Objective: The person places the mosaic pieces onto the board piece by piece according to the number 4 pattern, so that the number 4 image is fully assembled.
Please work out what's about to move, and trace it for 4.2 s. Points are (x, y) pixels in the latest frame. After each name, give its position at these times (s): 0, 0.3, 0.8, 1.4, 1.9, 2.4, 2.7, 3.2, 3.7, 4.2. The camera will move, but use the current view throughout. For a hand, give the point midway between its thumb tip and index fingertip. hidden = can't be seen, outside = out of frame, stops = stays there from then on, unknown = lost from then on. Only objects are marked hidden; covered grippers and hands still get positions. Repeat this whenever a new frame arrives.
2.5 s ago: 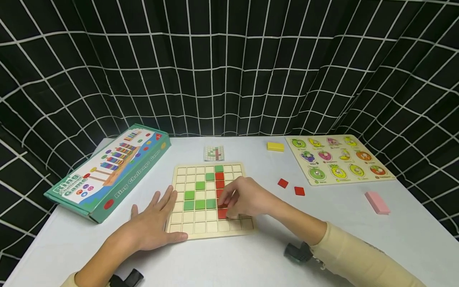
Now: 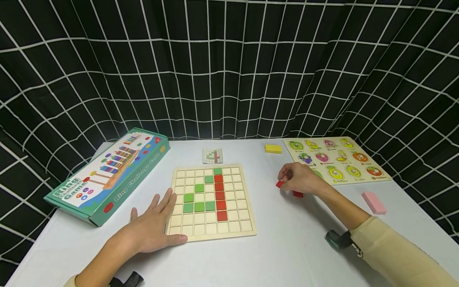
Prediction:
red square mosaic tile: (280, 184) (281, 184) (278, 183) (270, 187) (260, 194) (250, 204) (244, 207) (235, 214) (228, 221) (224, 225)
right hand: (285, 185) (285, 186) (283, 184) (274, 189) (266, 196) (256, 206) (249, 210) (241, 218) (234, 224) (230, 228)

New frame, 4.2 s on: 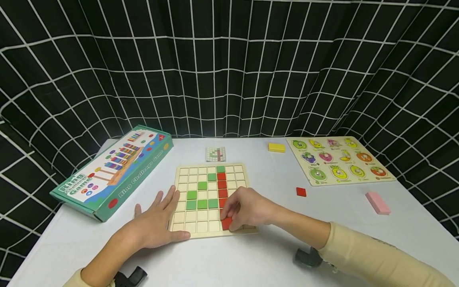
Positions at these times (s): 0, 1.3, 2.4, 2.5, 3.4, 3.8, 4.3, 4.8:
right hand: (233, 226) (247, 211) (290, 189) (293, 189) (304, 194) (305, 195) (304, 193) (297, 191)

